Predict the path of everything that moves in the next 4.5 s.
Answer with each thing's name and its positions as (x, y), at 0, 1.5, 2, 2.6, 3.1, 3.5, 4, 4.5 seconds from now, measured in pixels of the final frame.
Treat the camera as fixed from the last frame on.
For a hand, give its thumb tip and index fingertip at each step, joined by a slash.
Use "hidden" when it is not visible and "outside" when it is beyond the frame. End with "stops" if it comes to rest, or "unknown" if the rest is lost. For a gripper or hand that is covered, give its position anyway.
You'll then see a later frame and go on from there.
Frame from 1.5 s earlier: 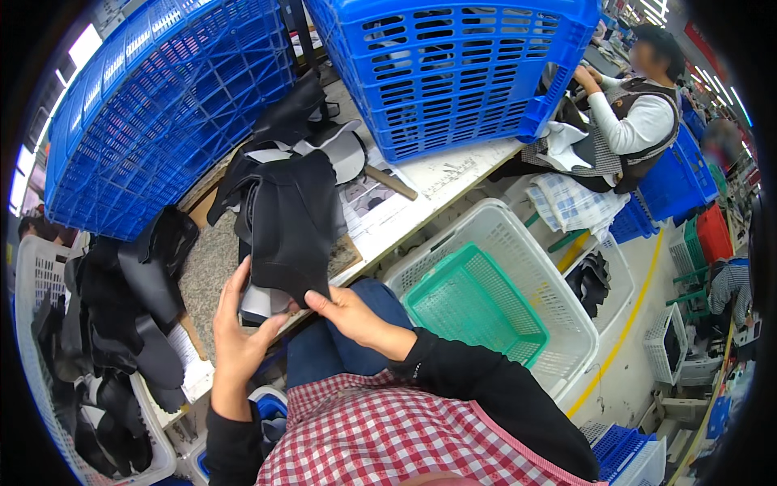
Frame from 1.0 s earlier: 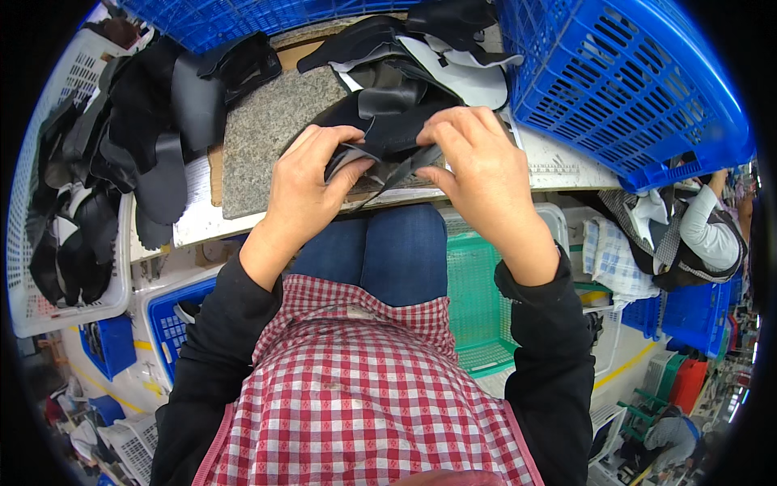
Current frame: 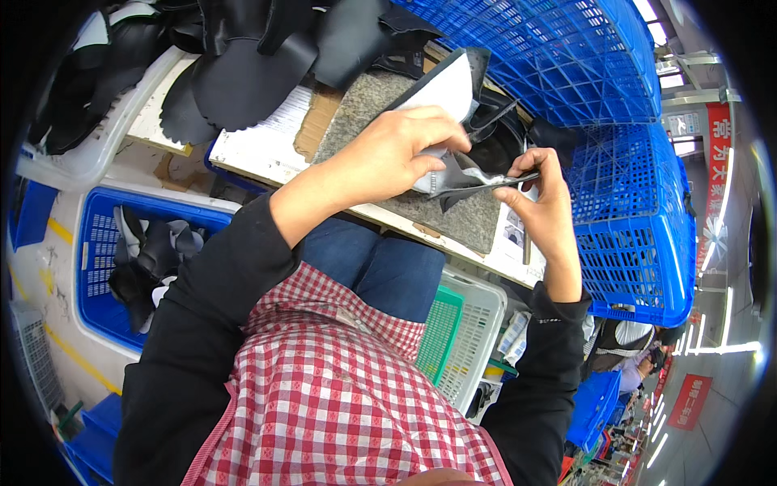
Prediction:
black leather boot upper with grey lining: (461, 140) (482, 184) (478, 211) (431, 271) (405, 268) (399, 268) (396, 295) (412, 307)
left hand: (438, 163)/(465, 145) (463, 188)/(475, 187) (445, 236)/(452, 233) (394, 317)/(411, 311) (400, 313)/(439, 297) (387, 308)/(445, 296) (384, 291)/(393, 272) (381, 337)/(389, 333)
right hand: (499, 185)/(518, 167) (491, 255)/(486, 243) (495, 277)/(512, 273) (454, 319)/(468, 313) (437, 318)/(444, 298) (401, 319)/(406, 307) (388, 324)/(400, 316) (436, 259)/(433, 267)

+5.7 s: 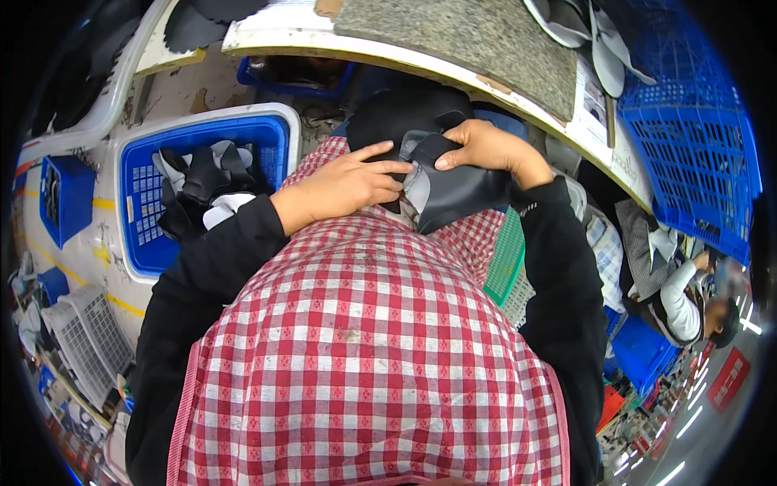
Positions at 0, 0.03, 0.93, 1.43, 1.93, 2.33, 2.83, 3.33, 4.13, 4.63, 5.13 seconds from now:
black leather boot upper with grey lining: (425, 156) (422, 153) (416, 168) (420, 174) (420, 174) (420, 174) (421, 167) (419, 176) (419, 176) (410, 179) (405, 179)
left hand: (385, 204)/(403, 201) (379, 200)/(397, 201) (418, 141)/(420, 142) (416, 156)/(423, 149) (413, 162)/(428, 153) (412, 162)/(428, 153) (404, 160)/(408, 156) (415, 178)/(422, 166) (447, 147)/(451, 145) (441, 147)/(437, 153) (430, 168)/(430, 165)
right hand: (442, 169)/(439, 155) (439, 169)/(437, 152) (441, 188)/(450, 176) (446, 175)/(460, 154) (447, 174)/(460, 157) (446, 173)/(460, 156) (461, 184)/(469, 165) (454, 181)/(465, 164) (459, 177)/(484, 168) (457, 179)/(485, 158) (472, 196)/(480, 173)

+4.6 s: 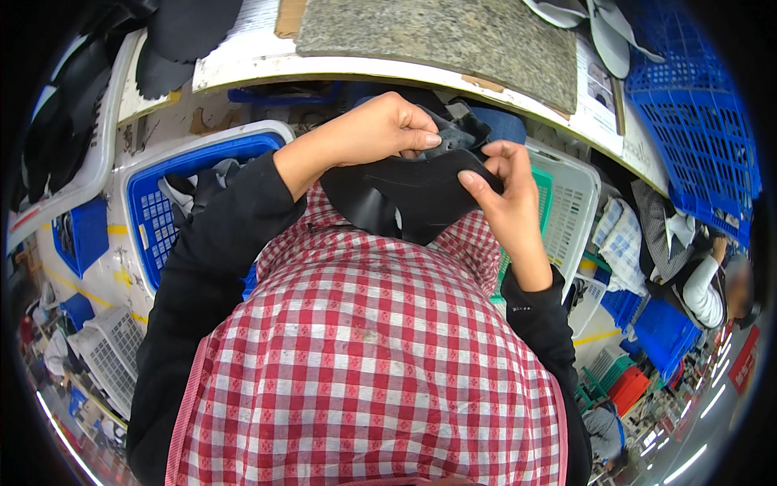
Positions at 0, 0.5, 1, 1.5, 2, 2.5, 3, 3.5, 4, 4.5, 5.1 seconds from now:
left hand: (440, 146)/(436, 152) (430, 168)/(432, 164) (441, 151)/(439, 152) (414, 143)/(426, 143) (413, 154)/(427, 148) (411, 154)/(424, 149) (417, 162)/(420, 153) (416, 190)/(429, 176) (424, 184)/(429, 169) (434, 178)/(439, 164) (432, 178)/(451, 157)
right hand: (459, 176)/(486, 152) (474, 192)/(481, 168) (455, 195)/(469, 171) (444, 182)/(444, 164) (449, 171)/(461, 150) (446, 169)/(459, 148) (446, 167)/(460, 139) (456, 182)/(459, 158) (456, 180)/(460, 150) (460, 179)/(472, 161) (464, 167)/(481, 152)

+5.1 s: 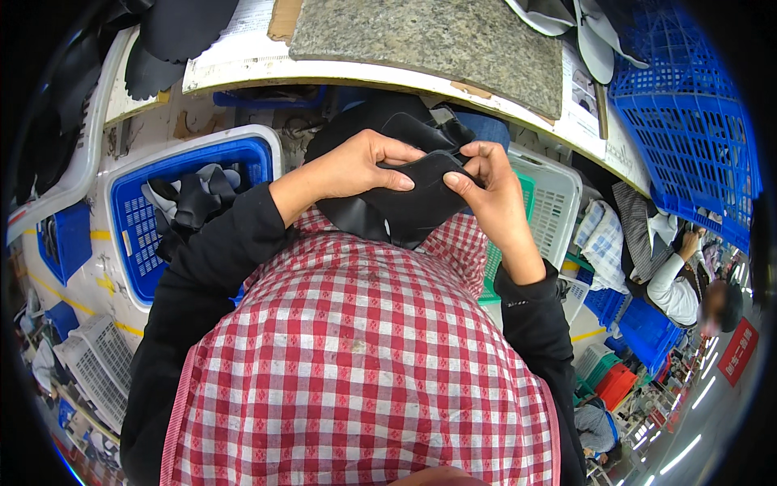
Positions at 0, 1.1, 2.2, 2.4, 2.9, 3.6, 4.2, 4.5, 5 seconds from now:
black leather boot upper with grey lining: (407, 182) (456, 178) outside outside (505, 45) (536, 108) (505, 94) (535, 103) (523, 91)
left hand: (412, 187)/(431, 165) (430, 124)/(422, 109) (321, 68)/(326, 29) (380, 52)/(373, 20) (443, 112)/(463, 80) (416, 123)/(453, 92) (409, 103)/(446, 90) (439, 109)/(484, 95) (406, 102)/(464, 92)
right hand: (444, 175)/(463, 159) (532, 197)/(546, 178) (377, 26)/(374, 17) (432, 21)/(440, 15) (464, 72)/(472, 94) (628, 134)/(618, 162) (558, 188)/(528, 201) (571, 133)/(594, 91) (548, 104)/(540, 87)

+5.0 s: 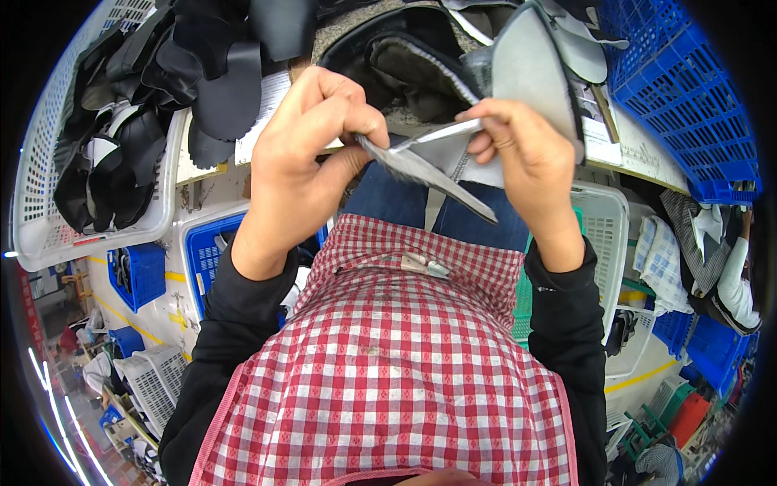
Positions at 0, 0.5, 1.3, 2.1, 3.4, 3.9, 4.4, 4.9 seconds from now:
black leather boot upper with grey lining: (443, 115) (434, 123) (440, 129) (454, 44) (409, 104) (434, 193) (437, 223) (444, 237)
left hand: (361, 151)/(376, 135) (386, 162)/(406, 146) (400, 171)/(408, 159) outside (389, 129)/(397, 126) (354, 180)/(378, 220) (368, 219)/(389, 199) (436, 230)/(445, 225)
right hand: (483, 117)/(468, 106) (472, 153)/(458, 136) (481, 172)/(466, 155) (482, 51)/(491, 34) (450, 120)/(449, 126) (463, 242)/(462, 231) (463, 249)/(468, 247) (455, 237)/(465, 229)

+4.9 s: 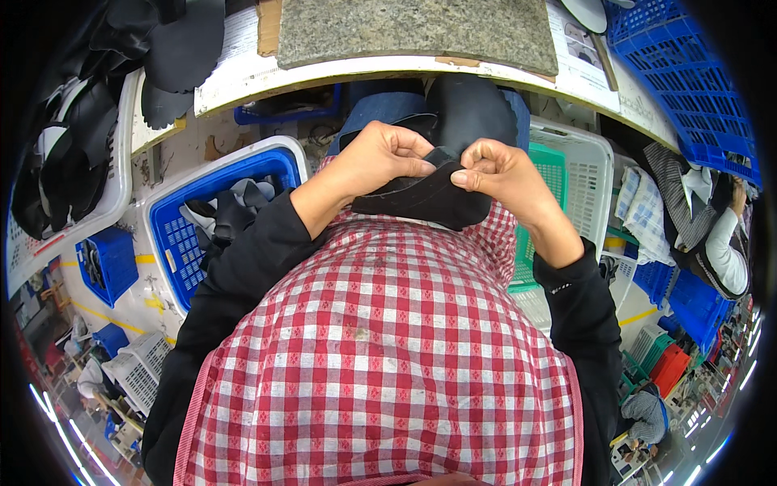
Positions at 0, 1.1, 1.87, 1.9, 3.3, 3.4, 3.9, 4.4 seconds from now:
black leather boot upper with grey lining: (437, 176) (438, 161) (471, 166) (475, 169) (465, 198) (463, 196) (467, 198) (476, 190)
left hand: (428, 169)/(437, 164) (429, 171)/(432, 168) (435, 188)/(440, 177) (440, 192)/(447, 181) (479, 166)/(476, 160) (479, 166)/(476, 159) (478, 170)/(480, 165) (460, 151)/(473, 119)
right hand: (451, 176)/(461, 168) (438, 179)/(452, 178) (423, 197)/(439, 170) (426, 200)/(443, 174) (482, 208)/(484, 194) (481, 205)/(483, 198) (478, 200)/(477, 197) (488, 198)/(484, 187)

